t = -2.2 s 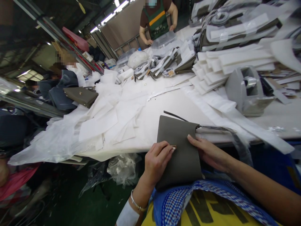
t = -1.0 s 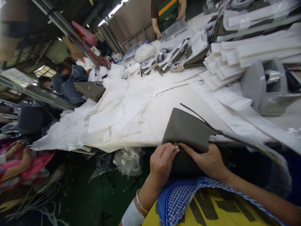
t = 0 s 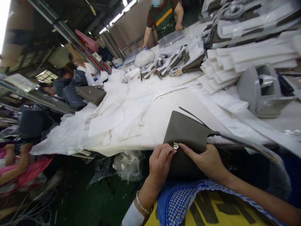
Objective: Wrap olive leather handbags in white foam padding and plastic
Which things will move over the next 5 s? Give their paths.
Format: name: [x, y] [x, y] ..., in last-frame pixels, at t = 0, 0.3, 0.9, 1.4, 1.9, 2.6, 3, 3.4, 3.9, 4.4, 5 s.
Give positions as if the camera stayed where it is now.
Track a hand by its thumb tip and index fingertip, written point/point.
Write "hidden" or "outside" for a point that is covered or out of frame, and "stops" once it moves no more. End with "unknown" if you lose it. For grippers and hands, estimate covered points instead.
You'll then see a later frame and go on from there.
olive leather handbag: [187, 144] [187, 144] [187, 144] [187, 144] [186, 145] [184, 148] [174, 114] [169, 107] [170, 113] [171, 115] [167, 115]
left hand: [173, 151]/[175, 149] [173, 151]/[177, 147] [172, 153]/[177, 148] [174, 151]/[175, 151] [175, 156]/[177, 153] [137, 158]/[137, 160] [134, 149]/[131, 141] [166, 124]/[161, 109] [164, 129]/[168, 118] [171, 135]/[172, 124] [171, 134]/[172, 123]
right hand: [182, 145]/[184, 145] [181, 145]/[185, 147] [181, 145]/[184, 147] [181, 144]/[182, 143] [180, 143]/[180, 138] [172, 125]/[169, 124] [159, 103]/[159, 100] [186, 113]/[178, 103] [190, 121]/[174, 117] [171, 121]/[167, 121] [134, 117]/[133, 119]

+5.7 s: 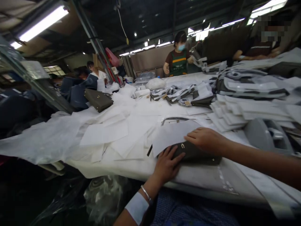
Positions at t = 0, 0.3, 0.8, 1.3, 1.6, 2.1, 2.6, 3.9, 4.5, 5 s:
olive leather handbag: [186, 151] [188, 151] [184, 145] stops
thin white foam sheet: [163, 140] [178, 138] [184, 143] [186, 142] [185, 143] [184, 144] [184, 144] [185, 144] [183, 143] [184, 141]
left hand: [181, 165]/[185, 153] [181, 166]/[185, 154] [180, 166]/[183, 157] [191, 152]/[190, 150] [178, 145]/[180, 138] [179, 146]/[181, 139] [180, 147]/[182, 142] [180, 149]/[182, 145] [176, 149]/[180, 146] [176, 149]/[181, 146]

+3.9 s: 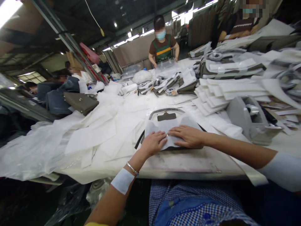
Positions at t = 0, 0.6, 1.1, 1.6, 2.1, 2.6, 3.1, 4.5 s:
thin white foam sheet: [170, 134] [168, 132] [169, 131] [168, 131] [173, 142] [173, 143] [172, 140] [171, 135]
left hand: [166, 139]/[168, 135] [162, 140]/[166, 136] [162, 141]/[167, 136] [160, 147]/[167, 137] [166, 161]/[173, 148] [170, 166]/[172, 149] [159, 156]/[165, 148] [166, 133]/[162, 134]
right hand: [175, 144]/[167, 134] [175, 142]/[167, 134] [179, 143]/[173, 137] [183, 149]/[175, 138] [190, 174]/[180, 150] [177, 158]/[168, 143] [181, 156]/[172, 139] [179, 131]/[182, 133]

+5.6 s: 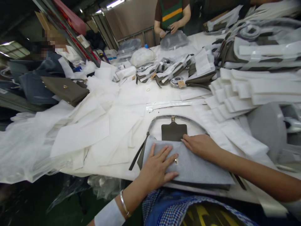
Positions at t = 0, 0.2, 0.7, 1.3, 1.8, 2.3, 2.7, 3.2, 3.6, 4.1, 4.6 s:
olive leather handbag: [181, 158] [180, 158] [180, 159] [177, 163] [174, 165] [175, 164] [176, 164] [179, 162] [179, 163] [173, 166] [175, 167]
thin white foam sheet: [183, 163] [183, 165] [183, 175] [180, 186] stops
folded white foam pad: hidden hidden hidden hidden hidden hidden hidden hidden [190, 117] [171, 156] [171, 159]
left hand: [178, 175]/[178, 155] [178, 177]/[179, 156] [177, 177]/[178, 157] [173, 180]/[172, 165] [172, 182]/[178, 178] [171, 180]/[177, 179] [171, 180]/[177, 179] [171, 179]/[176, 177] stops
right hand: [182, 140]/[187, 141] [182, 139]/[186, 139] [172, 122]/[173, 112] [183, 165]/[170, 162] [175, 169]/[172, 167] [172, 166]/[173, 165] [172, 158]/[172, 157] [196, 98]/[194, 96] [182, 116]/[179, 111] [176, 165]/[174, 159] [176, 166]/[179, 162]

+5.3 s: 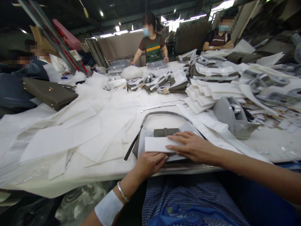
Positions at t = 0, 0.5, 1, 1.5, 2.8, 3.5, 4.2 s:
olive leather handbag: [169, 144] [168, 146] [169, 146] [166, 143] [165, 139] [164, 130] [165, 133]
thin white foam sheet: [172, 153] [172, 153] [172, 153] [172, 153] [165, 136] [159, 127] [161, 129]
folded white foam pad: [167, 144] [167, 147] [170, 145] [167, 139] [163, 131] [158, 124] [162, 128]
left hand: [166, 158]/[165, 159] [170, 161]/[174, 152] [165, 156]/[176, 147] [168, 153]/[173, 140] [156, 150]/[163, 133] [155, 143]/[156, 126] [156, 146]/[163, 130]
right hand: [178, 153]/[167, 148] [178, 160]/[167, 149] [195, 162]/[186, 151] [211, 136]/[205, 130] [208, 138]/[202, 132] [197, 145]/[192, 138] [182, 139]/[177, 137]

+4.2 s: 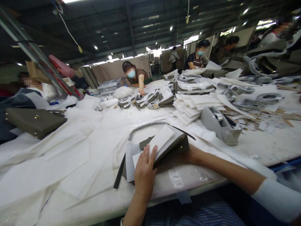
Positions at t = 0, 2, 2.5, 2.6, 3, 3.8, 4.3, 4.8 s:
olive leather handbag: [158, 151] hidden hidden hidden [155, 156] [155, 157] [157, 157] [156, 159]
thin white foam sheet: [151, 148] hidden hidden hidden [160, 158] [150, 162] stops
folded white foam pad: [154, 146] hidden hidden hidden [156, 153] stops
rolled white foam tube: hidden hidden hidden outside [253, 159] [216, 196] [207, 175] [189, 172]
right hand: [176, 154]/[172, 152] outside outside outside outside/[281, 156] [220, 188]/[207, 169] [199, 167]/[204, 166] [204, 168]/[193, 163]

